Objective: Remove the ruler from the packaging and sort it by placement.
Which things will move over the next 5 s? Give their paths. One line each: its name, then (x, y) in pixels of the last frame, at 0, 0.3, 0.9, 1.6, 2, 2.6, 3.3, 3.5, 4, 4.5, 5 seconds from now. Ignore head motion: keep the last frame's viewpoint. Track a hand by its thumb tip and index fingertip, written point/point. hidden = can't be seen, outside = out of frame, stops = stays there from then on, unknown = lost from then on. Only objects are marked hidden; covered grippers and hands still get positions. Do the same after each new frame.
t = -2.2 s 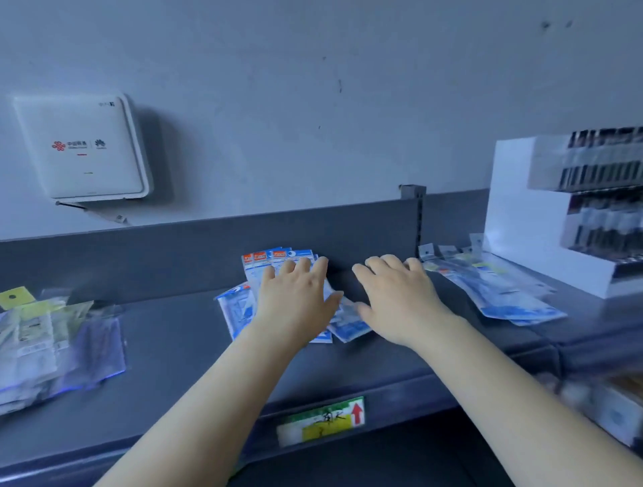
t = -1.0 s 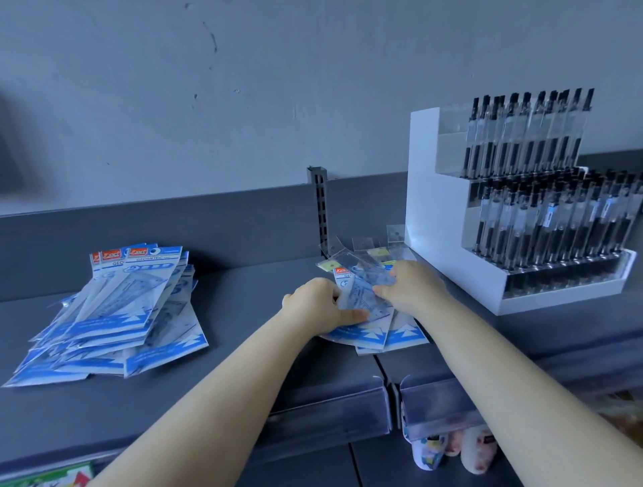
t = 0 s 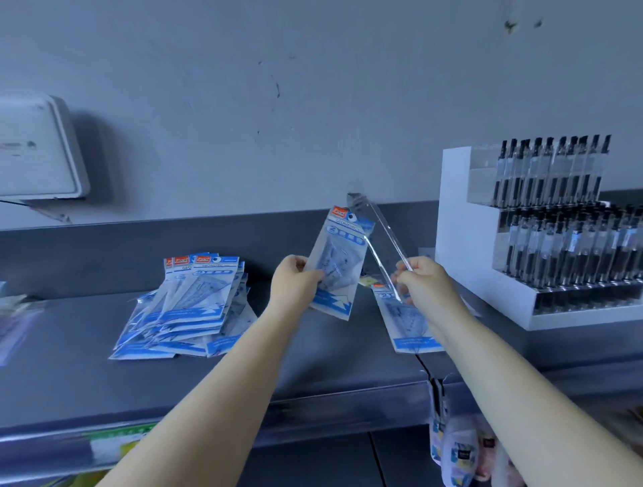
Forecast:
blue set square packet: (339, 263) (251, 251) (191, 281) (191, 281) (191, 281) (191, 281) (191, 281) (191, 281) (191, 281) (191, 281) hidden
blue set square packet: (407, 319) (407, 319) (407, 319) (407, 319) (407, 319) (407, 319) (407, 319) (409, 316) (393, 303) (348, 271) (200, 240)
clear ruler in sleeve: (380, 246) (306, 254) (187, 241) hidden hidden hidden hidden hidden hidden hidden hidden
clear ruler in sleeve: hidden hidden hidden hidden hidden hidden hidden hidden (414, 275) (398, 237) (271, 253)
left hand: (318, 271)/(317, 267) (234, 275)/(234, 263) (146, 281)/(138, 273) outside outside (267, 294)/(259, 276) (416, 316)/(377, 307) (408, 317)/(372, 314) (387, 318)/(364, 313) (325, 285)/(326, 274) (188, 265)/(177, 255)
right hand: (401, 277)/(394, 267) (322, 289)/(315, 273) (186, 284)/(191, 264) outside (32, 312)/(44, 290) (280, 305)/(288, 271) (403, 298)/(424, 294) (425, 301)/(433, 299) (447, 294)/(449, 281) (424, 268)/(413, 267) (285, 285)/(273, 270)

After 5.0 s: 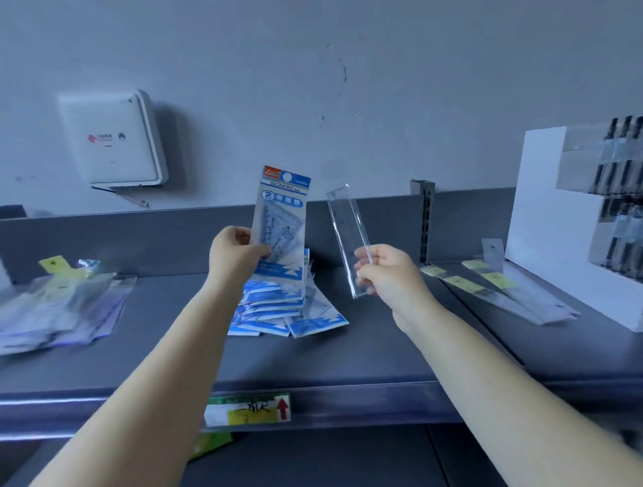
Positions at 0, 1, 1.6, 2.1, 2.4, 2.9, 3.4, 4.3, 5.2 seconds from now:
blue set square packet: (280, 225) (283, 262) stops
clear ruler in sleeve: (350, 239) (67, 247) hidden hidden hidden hidden hidden hidden hidden
yellow-label ruler in sleeve: (477, 291) (477, 291) (477, 291) (477, 291) (477, 291) (451, 269) (451, 277) (319, 225) hidden
yellow-label ruler in sleeve: (512, 289) (512, 289) (512, 289) (512, 289) (512, 289) (499, 280) (495, 281) (388, 221) (44, 254)
left hand: (267, 249)/(259, 239) outside (156, 281)/(154, 267) (390, 285)/(380, 272) (471, 291)/(458, 275) (474, 287)/(470, 277) (457, 290)/(462, 279) (334, 240)/(330, 231) (13, 267)/(18, 257)
right hand: (363, 272)/(352, 256) (66, 282)/(98, 274) (195, 278)/(202, 263) (407, 295)/(418, 270) (493, 300)/(503, 285) (492, 300)/(499, 285) (490, 306)/(509, 290) (365, 241)/(369, 229) (39, 275)/(46, 260)

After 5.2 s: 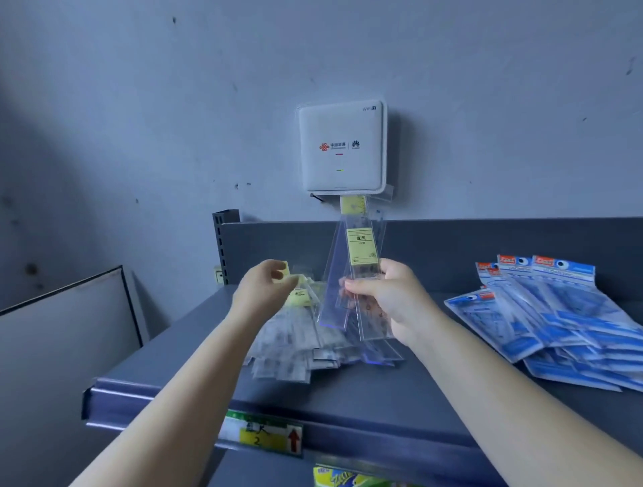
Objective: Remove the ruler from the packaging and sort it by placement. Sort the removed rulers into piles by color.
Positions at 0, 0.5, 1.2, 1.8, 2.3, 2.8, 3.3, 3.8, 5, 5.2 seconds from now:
yellow-label ruler in sleeve: (364, 265) (359, 263) (342, 273) (344, 274) (316, 297) (320, 311) (304, 304) (272, 298) (302, 299) (333, 287)
purple ruler in sleeve: (336, 273) (286, 268) hidden hidden hidden hidden hidden hidden hidden hidden
clear ruler in sleeve: hidden (370, 234) (336, 257) (280, 264) (257, 297) stops
left hand: (296, 273)/(287, 262) (291, 287)/(291, 291) (308, 305)/(307, 298) (256, 286)/(259, 285) (241, 295)/(243, 298) (252, 304)/(249, 295) (264, 305)/(264, 300) (239, 298)/(231, 302) (237, 293)/(233, 285) (237, 285)/(234, 272)
right hand: (342, 286)/(348, 270) (339, 280)/(344, 266) (323, 289)/(327, 276) (345, 288)/(336, 269) (303, 292)/(325, 268) (322, 299)/(344, 279) (293, 318)/(307, 313) (261, 289)/(282, 302) (316, 295)/(311, 293) (342, 290)/(337, 286)

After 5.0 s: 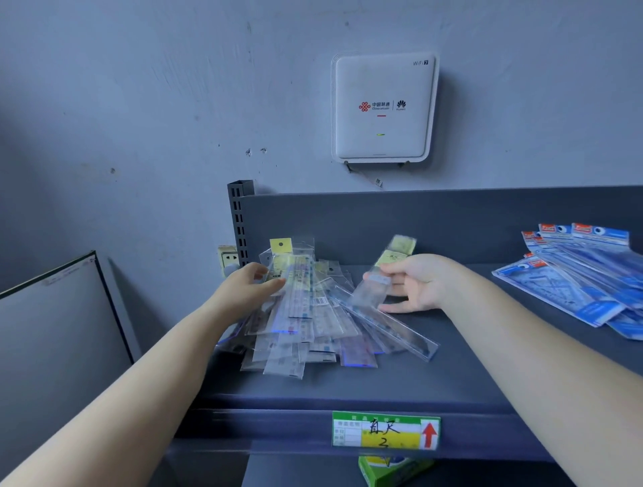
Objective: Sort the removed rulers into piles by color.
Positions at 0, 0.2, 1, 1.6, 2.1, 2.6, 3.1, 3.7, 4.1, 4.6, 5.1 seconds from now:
clear ruler in sleeve: (389, 324) (389, 324) (389, 324) (384, 305) (456, 256) (502, 316) (502, 316) (502, 316) (502, 316) hidden hidden
yellow-label ruler in sleeve: (380, 278) (416, 262) (423, 307) (424, 310) stops
purple ruler in sleeve: hidden hidden hidden hidden hidden hidden hidden (293, 297) (288, 240) (461, 253) (498, 301)
clear ruler in sleeve: (300, 279) (300, 279) (300, 279) (300, 279) (297, 274) (304, 270) (334, 244) (391, 251) (435, 248) (480, 287) hidden
left hand: (283, 276)/(268, 267) (285, 267)/(271, 253) (293, 278)/(282, 271) (309, 294)/(282, 275) (295, 288)/(275, 277) (290, 282)/(263, 296) (315, 272)/(299, 299) (304, 295)/(270, 318) (285, 260)/(282, 281) (447, 276)/(449, 283) (483, 304)/(472, 313)
right hand: (377, 273)/(376, 271) (408, 267)/(404, 262) (425, 298)/(437, 303) (371, 316)/(401, 312) (459, 275)/(446, 269) (457, 294)/(474, 291) (329, 265)/(332, 268) (407, 270)/(398, 259) (451, 263)/(442, 253) (506, 300)/(509, 300) (493, 303)/(494, 305)

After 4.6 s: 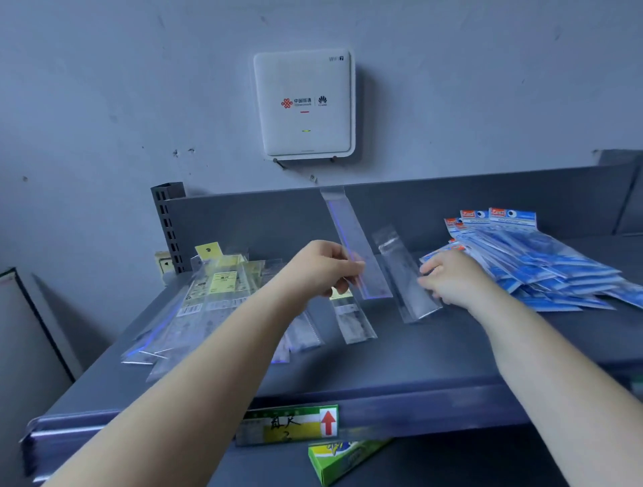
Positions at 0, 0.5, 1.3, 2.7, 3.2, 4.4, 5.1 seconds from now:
yellow-label ruler in sleeve: (218, 297) (218, 297) (218, 297) (292, 241) (336, 304) hidden hidden
purple ruler in sleeve: (355, 244) (406, 287) (401, 294) stops
yellow-label ruler in sleeve: hidden hidden (211, 266) (162, 250) (283, 229) (327, 295) (327, 295)
yellow-label ruler in sleeve: hidden hidden hidden (230, 297) (230, 297) (230, 297) (270, 252)
clear ruler in sleeve: hidden hidden hidden (199, 301) (199, 301) (199, 301) (186, 286)
left hand: (359, 267)/(359, 274) (401, 290)/(389, 300) (226, 287)/(224, 276) (159, 289)/(148, 278) (273, 275)/(275, 254) (189, 292)/(162, 325) (182, 274)/(170, 282)
right hand: (422, 285)/(429, 284) (412, 289)/(416, 290) (305, 289)/(306, 287) (317, 254)/(305, 254) (294, 243)/(300, 254) (218, 303)/(257, 294) (271, 260)/(268, 252)

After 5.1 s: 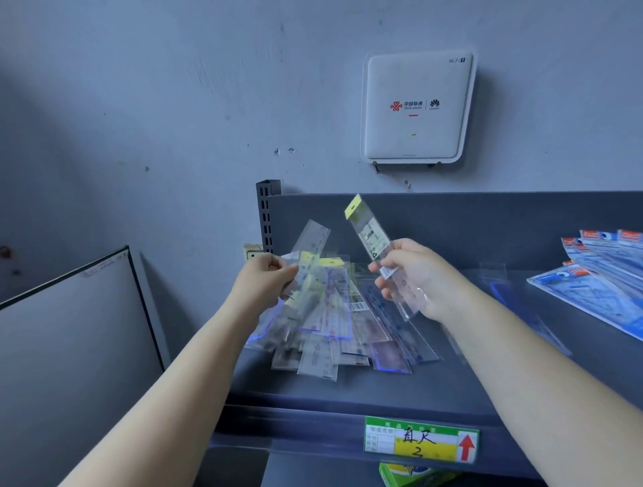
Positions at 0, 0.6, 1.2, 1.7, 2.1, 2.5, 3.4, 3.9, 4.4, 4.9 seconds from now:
yellow-label ruler in sleeve: (383, 256) (445, 265) (454, 315) stops
clear ruler in sleeve: (297, 281) (360, 253) (478, 273) (521, 294) (523, 305) (526, 316) (526, 316) (526, 316) (526, 316) hidden
purple ruler in sleeve: (338, 303) (338, 303) (338, 303) (338, 303) (338, 303) (338, 303) (359, 252) (393, 238) (521, 269) (529, 308)
purple ruler in sleeve: hidden hidden hidden hidden hidden hidden (307, 287) (312, 246) (487, 258) (540, 304)
left hand: (291, 268)/(284, 275) (358, 264)/(360, 251) (470, 276)/(479, 277) (407, 248)/(411, 254) (325, 288)/(319, 285) (332, 304)/(301, 280) (308, 294)/(294, 296) (301, 284)/(304, 278) (485, 295)/(474, 284) (555, 328)/(534, 324)
right hand: (380, 264)/(378, 256) (454, 276)/(447, 256) (495, 268)/(494, 262) (522, 295)/(535, 291) (447, 292)/(458, 283) (333, 305)/(356, 295) (375, 279)/(364, 278) (392, 276)/(386, 268) (535, 298)/(528, 292) (554, 307)/(539, 321)

